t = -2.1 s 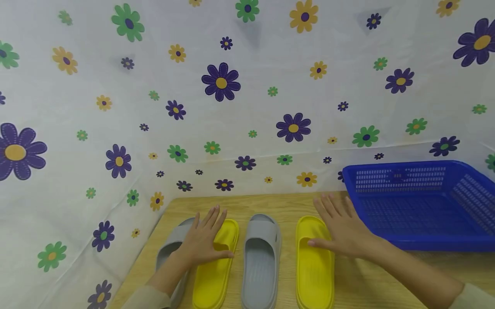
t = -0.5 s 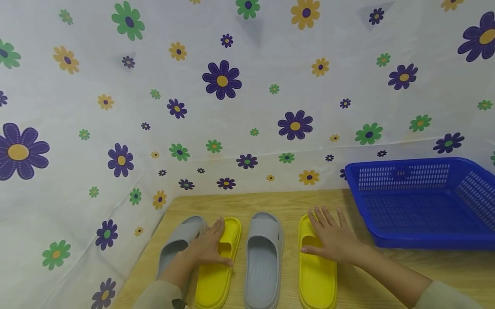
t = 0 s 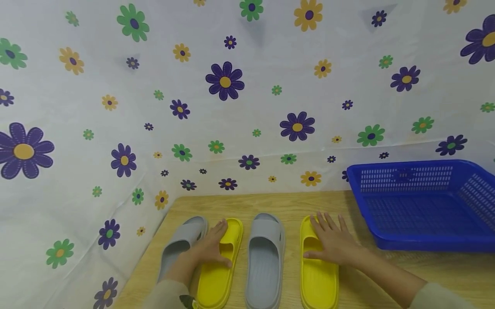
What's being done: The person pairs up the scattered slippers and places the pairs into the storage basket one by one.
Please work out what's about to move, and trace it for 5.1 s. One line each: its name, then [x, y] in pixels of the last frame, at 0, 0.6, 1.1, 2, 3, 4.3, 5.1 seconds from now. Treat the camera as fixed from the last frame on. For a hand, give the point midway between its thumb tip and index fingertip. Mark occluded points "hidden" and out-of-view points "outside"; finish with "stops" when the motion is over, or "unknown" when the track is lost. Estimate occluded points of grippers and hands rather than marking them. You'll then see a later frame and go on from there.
yellow slipper: [219, 266] [220, 266] [219, 266] [220, 271] [221, 275] [223, 281] [225, 287]
yellow slipper: [319, 263] [319, 263] [318, 263] [319, 267] [321, 271] [324, 277] [326, 279]
left hand: [224, 237] [226, 236] [228, 237] [227, 241] [228, 246] [228, 253] [227, 258]
right hand: [296, 230] [292, 231] [289, 231] [290, 235] [293, 239] [297, 244] [299, 248]

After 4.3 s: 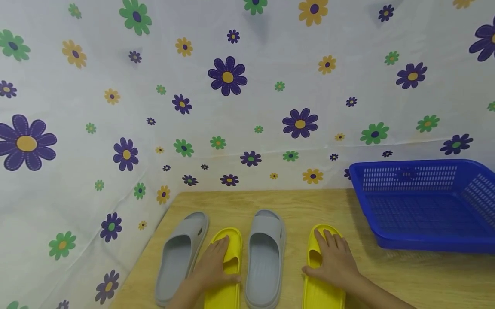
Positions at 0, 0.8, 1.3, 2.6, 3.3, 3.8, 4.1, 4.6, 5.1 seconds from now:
yellow slipper: [224, 276] [225, 282] [225, 284] stops
yellow slipper: [324, 275] [326, 277] [328, 278] [330, 281] [330, 279] [332, 280] stops
left hand: [228, 249] [227, 253] [227, 256] [230, 256] [225, 262] [220, 272] [219, 272] [220, 277] [219, 277]
right hand: [297, 242] [299, 246] [302, 248] [298, 252] [309, 266] [320, 271] [318, 268] [321, 272] [322, 274]

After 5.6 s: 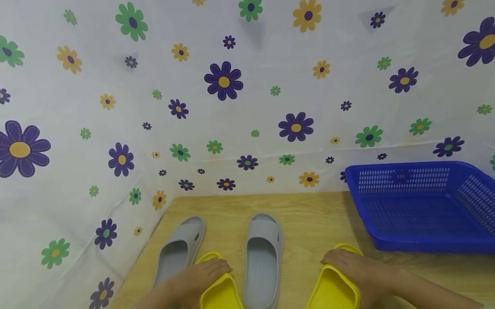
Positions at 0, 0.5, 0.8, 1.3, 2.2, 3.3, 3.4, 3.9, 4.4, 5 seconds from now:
yellow slipper: [221, 295] [223, 301] [224, 304] [226, 305] [228, 308] outside outside outside stops
yellow slipper: [335, 288] [338, 292] [340, 294] [344, 296] [346, 298] [355, 302] [356, 302] [359, 305] stops
left hand: [219, 284] [219, 288] [218, 290] [219, 290] [220, 292] [227, 294] [228, 294] [231, 296] [233, 296] [232, 292]
right hand: [321, 281] [324, 283] [326, 284] [331, 285] [332, 287] [342, 289] [343, 290] [347, 293] stops

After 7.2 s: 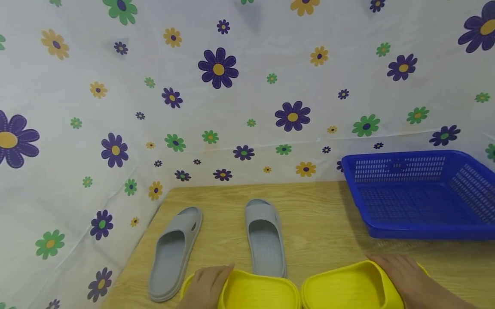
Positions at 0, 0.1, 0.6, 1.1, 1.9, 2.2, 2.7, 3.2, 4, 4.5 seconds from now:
yellow slipper: [241, 292] [241, 290] [244, 273] [245, 259] [245, 242] [246, 237] [245, 236] [248, 235] [254, 236] [257, 234]
yellow slipper: [364, 286] [366, 283] [373, 270] [376, 257] [377, 241] [378, 235] [375, 229] [370, 225] [362, 226] [355, 224]
left hand: [230, 280] [230, 279] [235, 265] [235, 255] [233, 239] [234, 234] [234, 232] [238, 231] [244, 230] [248, 228]
right hand: [353, 276] [353, 274] [363, 261] [368, 248] [369, 235] [371, 229] [366, 224] [362, 221] [354, 222] [348, 219]

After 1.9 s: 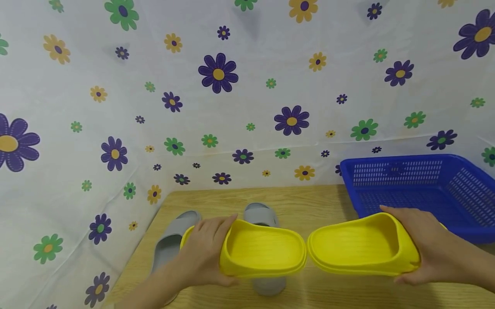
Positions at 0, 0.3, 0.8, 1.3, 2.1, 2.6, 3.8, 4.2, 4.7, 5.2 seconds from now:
yellow slipper: [244, 245] [246, 241] [245, 240] [248, 239] [253, 239] [257, 238] [266, 234] [269, 235] [270, 238] [273, 239]
yellow slipper: [376, 244] [377, 238] [374, 232] [369, 228] [361, 230] [354, 228] [341, 221] [335, 221] [332, 224] [329, 226]
left hand: [233, 242] [234, 237] [234, 236] [238, 235] [244, 234] [248, 232] [257, 229] [262, 227] [266, 228] [270, 229]
right hand: [368, 238] [370, 233] [365, 227] [361, 224] [353, 225] [348, 223] [333, 213] [328, 212] [326, 216] [324, 220]

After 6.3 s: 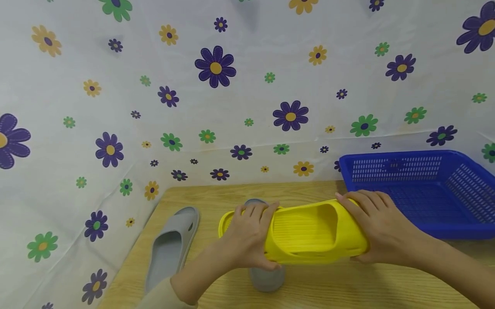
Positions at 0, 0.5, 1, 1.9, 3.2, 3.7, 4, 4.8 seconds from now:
yellow slipper: [272, 238] [273, 238] [277, 238] [286, 240] [288, 245] [292, 242] [296, 241] [307, 234]
yellow slipper: [326, 228] [324, 230] [328, 230] [340, 234] [336, 237] [331, 235] [332, 233] [339, 227]
left hand: [271, 229] [273, 230] [277, 231] [261, 237] [265, 241] [270, 239] [275, 238] [285, 232]
right hand: [329, 224] [327, 223] [327, 224] [338, 228] [333, 232] [327, 230] [327, 229] [334, 222]

